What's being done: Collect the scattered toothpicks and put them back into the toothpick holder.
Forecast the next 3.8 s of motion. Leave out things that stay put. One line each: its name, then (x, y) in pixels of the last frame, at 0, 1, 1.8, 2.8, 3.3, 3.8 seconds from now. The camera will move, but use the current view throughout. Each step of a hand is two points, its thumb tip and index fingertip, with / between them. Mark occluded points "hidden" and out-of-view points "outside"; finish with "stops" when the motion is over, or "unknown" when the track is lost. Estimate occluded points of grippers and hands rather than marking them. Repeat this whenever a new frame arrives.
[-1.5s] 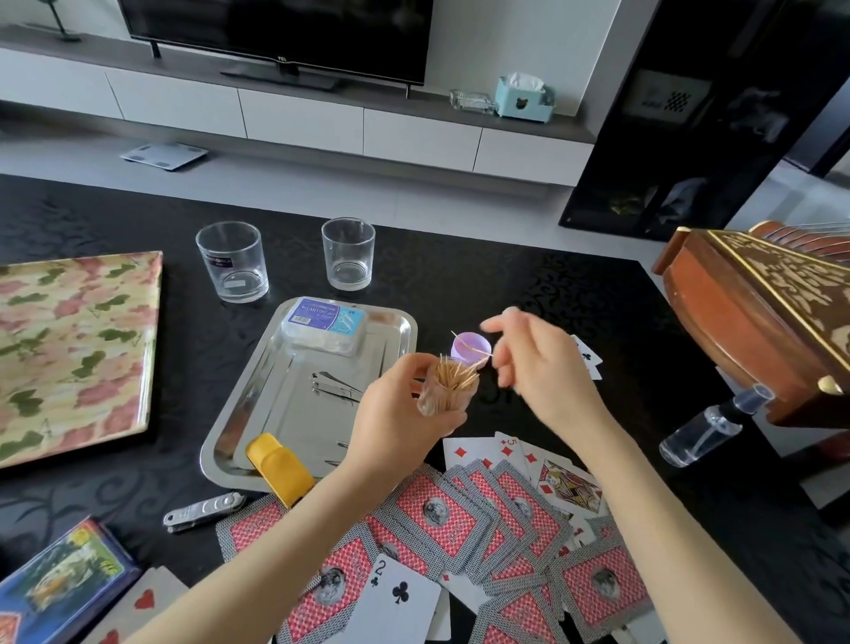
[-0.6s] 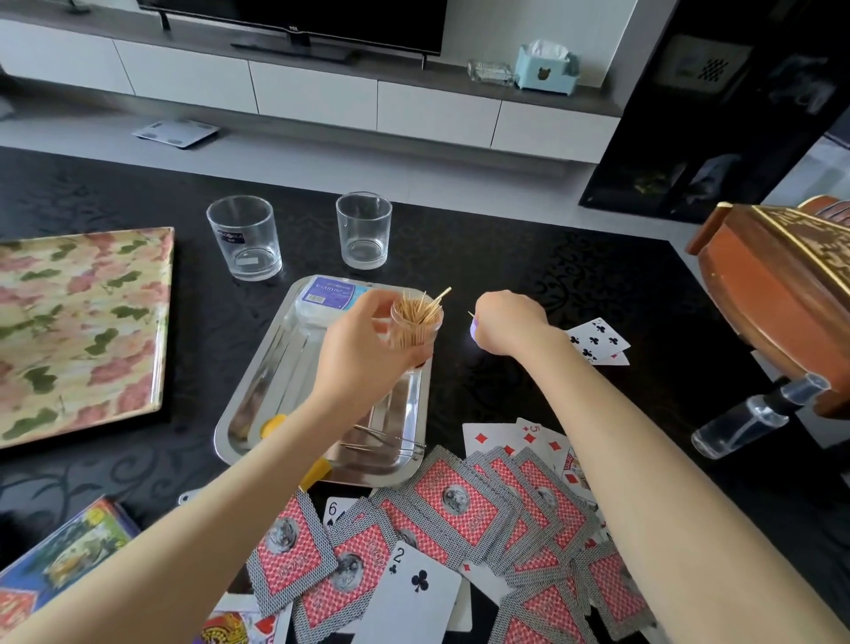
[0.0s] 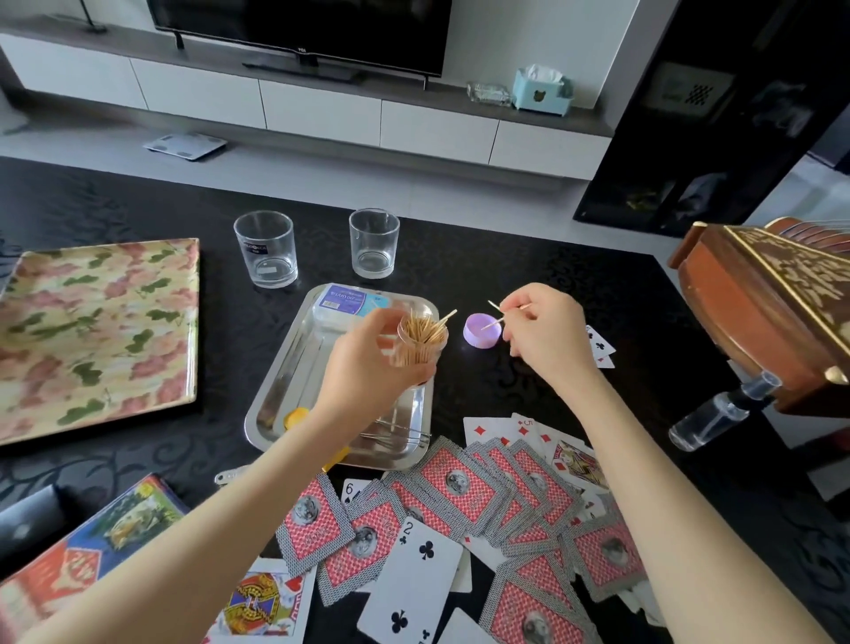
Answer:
clear toothpick holder: (420, 343) (440, 500) (433, 540) (445, 452) (426, 415) (380, 355)
left hand: (437, 363)/(414, 313) (472, 582)/(446, 460) (465, 625)/(450, 516) (463, 525)/(438, 405) (449, 456)/(426, 372) (394, 384)/(380, 330)
right hand: (517, 311)/(502, 311) (458, 503)/(424, 431) (456, 537)/(417, 413) (488, 415)/(448, 362) (476, 370)/(446, 364) (463, 335)/(499, 322)

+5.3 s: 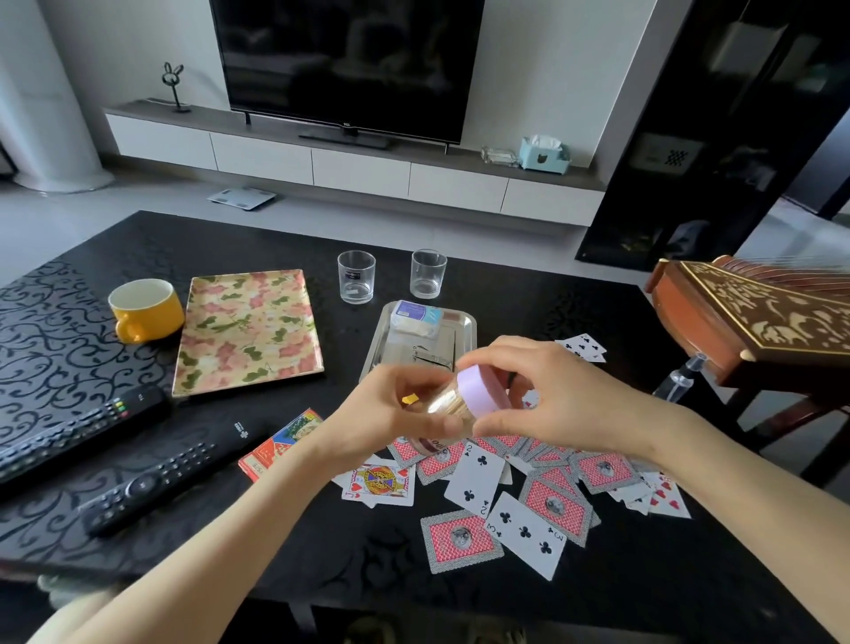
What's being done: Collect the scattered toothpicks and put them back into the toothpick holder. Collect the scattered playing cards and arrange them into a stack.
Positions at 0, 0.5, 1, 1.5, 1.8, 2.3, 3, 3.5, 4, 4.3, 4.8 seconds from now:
clear toothpick holder: (449, 402) (444, 375) (463, 321) (453, 326) (453, 325) (457, 319) stops
purple lid: (482, 390) (477, 353) (470, 295) (454, 302) (456, 298) stops
silver nail clipper: (430, 357) (430, 357) (430, 357) (430, 357) (430, 357) (433, 352) (460, 350) stops
flat silver folding clipper: (367, 412) (367, 412) (367, 412) (367, 412) (367, 412) (367, 412) (377, 406) (363, 388) (403, 371) (424, 362) (454, 350)
left hand: (461, 430)/(472, 399) (475, 391)/(474, 369) (390, 318)/(392, 312) (422, 318)/(428, 306) (424, 317)/(428, 306) (391, 323)/(394, 322) (386, 400)/(378, 392) (360, 388)/(357, 385) (449, 343)/(434, 339) (451, 338)/(441, 339) (438, 335)/(442, 343)
right hand: (467, 425)/(445, 364) (446, 373)/(453, 348) (464, 307)/(469, 281) (452, 309)/(451, 287) (454, 299)/(458, 276) (439, 351)/(448, 358) (473, 353)/(479, 369) (484, 363)/(486, 383) (491, 356)/(495, 374) (484, 356)/(491, 376) (480, 370)/(478, 383)

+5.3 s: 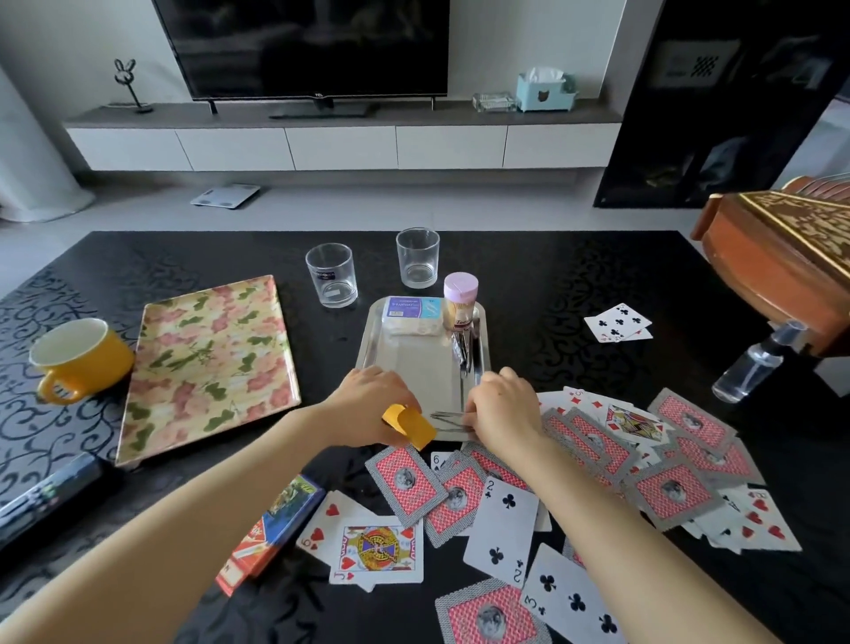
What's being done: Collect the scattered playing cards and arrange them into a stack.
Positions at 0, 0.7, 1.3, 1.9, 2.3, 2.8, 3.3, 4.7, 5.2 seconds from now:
yellow tool pouch: (409, 424) (400, 473) (435, 472) (479, 484) (482, 471) (492, 482) (487, 476) (506, 486) (513, 495)
thin metal manicure tools: (449, 418) (430, 445) (456, 458) (515, 525) (543, 504) (580, 477) (511, 473) (534, 492) hidden
left hand: (412, 439)/(425, 407) (423, 460)/(441, 469) (415, 435)/(442, 526) (494, 490)/(454, 570) (499, 449)/(484, 530) (517, 438)/(532, 534) (510, 416)/(524, 520) (528, 409)/(534, 525) (548, 411)/(539, 535)
right hand: (462, 404)/(467, 401) (432, 465)/(434, 466) (469, 480)/(474, 490) (514, 510)/(520, 537) (496, 513)/(510, 503) (529, 446)/(584, 433) (548, 434)/(543, 412) (535, 403)/(555, 449) (542, 402)/(565, 452)

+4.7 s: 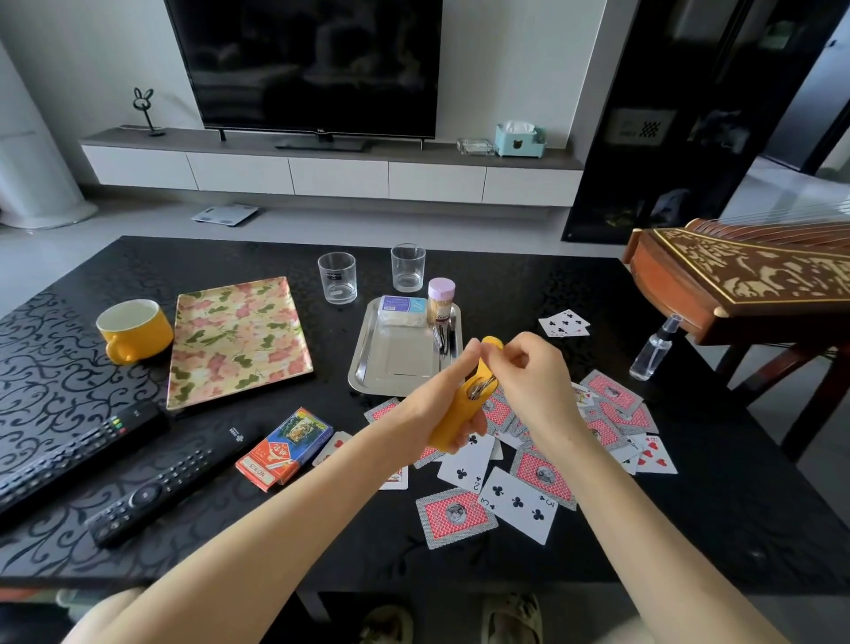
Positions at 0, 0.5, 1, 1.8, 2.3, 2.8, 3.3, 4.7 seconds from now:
yellow tool pouch: (466, 396) (469, 396) (471, 384) (474, 392) (478, 374) (428, 395) (454, 413) (428, 330)
left hand: (479, 340)/(481, 410) (487, 330)/(483, 409) (491, 343)/(465, 410) (493, 371)/(485, 409) (463, 383)/(484, 406) (464, 387)/(455, 420) (455, 397)/(435, 420) (410, 343)/(425, 338)
right hand: (483, 336)/(495, 365) (486, 333)/(500, 362) (491, 361)/(495, 367) (502, 354)/(512, 362) (504, 330)/(512, 347) (459, 410)/(452, 398) (438, 424)/(444, 426) (430, 333)/(437, 336)

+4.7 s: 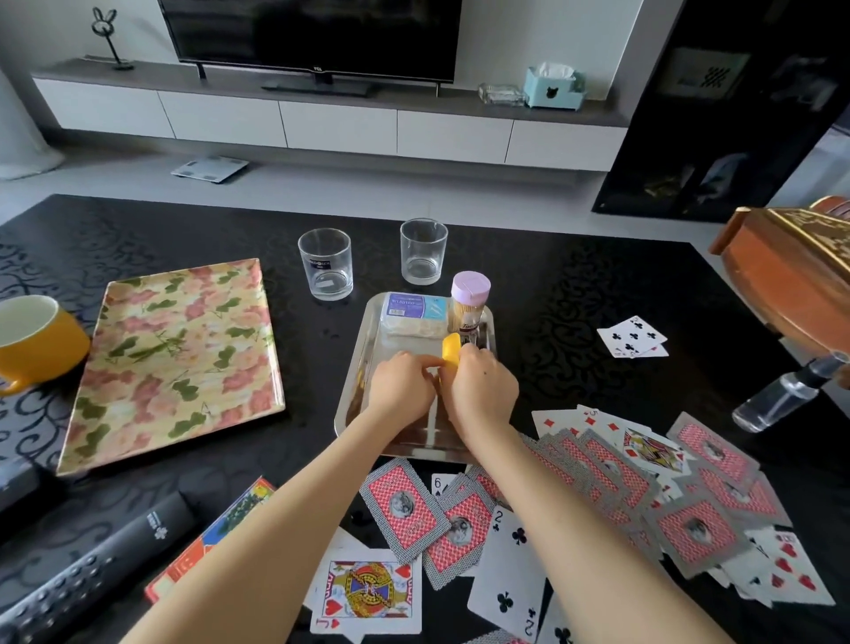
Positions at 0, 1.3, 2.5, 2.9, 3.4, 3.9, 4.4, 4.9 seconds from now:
two of clubs card: (509, 574) (557, 558) hidden hidden hidden hidden hidden hidden
red-backed playing card: outside outside outside outside outside outside (519, 643) hidden
stack of playing cards: hidden hidden outside outside (501, 612) (457, 626) (366, 643) (329, 605)
small bunch of red-backed cards: hidden (637, 586) (637, 586) (637, 586) (620, 608) hidden hidden hidden
fan of red-backed cards: hidden (504, 600) (504, 600) (504, 600) (504, 600) (504, 600) (504, 600) (461, 562)
left hand: (426, 368)/(446, 357) (360, 633)/(331, 550) (560, 628)/(572, 635) (577, 606)/(591, 581) (510, 557)/(497, 494) (442, 572)/(453, 528) (384, 531)/(390, 539) (334, 540)/(347, 503)
right hand: (453, 353)/(463, 356) (574, 539)/(588, 560) (613, 637)/outside outside (619, 607)/(654, 632) outside/(466, 641) outside (428, 633)/(448, 512)

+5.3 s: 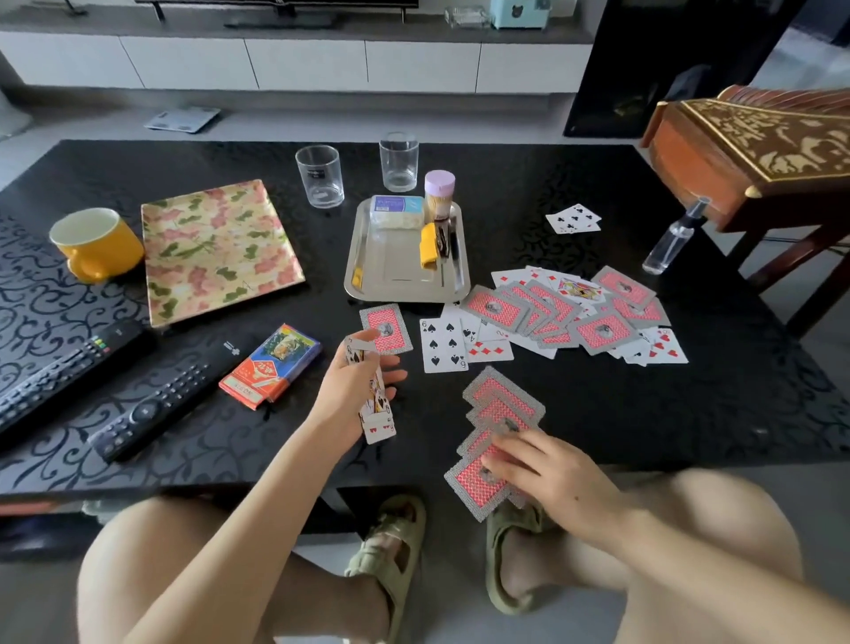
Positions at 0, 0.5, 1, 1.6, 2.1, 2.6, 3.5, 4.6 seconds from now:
stack of playing cards: (372, 396) (430, 425) (461, 397) (445, 360) (452, 389) (411, 377) (349, 368) (445, 367)
fan of red-backed cards: (489, 458) (544, 329) hidden hidden hidden hidden hidden hidden
red-backed playing card: (502, 396) (535, 403) (535, 403) (535, 403) (535, 403) (512, 397) hidden hidden
left hand: (373, 357)/(381, 333) (450, 356)/(448, 363) (472, 352)/(488, 344) (419, 351)/(397, 322) (443, 348)/(447, 374) (402, 331)/(422, 340) (340, 332)/(362, 329) (458, 336)/(469, 347)
right hand: (507, 465)/(486, 454) (547, 341)/(553, 323) (464, 400)/(455, 411) (484, 374)/(482, 363) (446, 394)/(440, 385) (464, 404)/(504, 363) (398, 331)/(414, 332) (522, 297)/(563, 299)

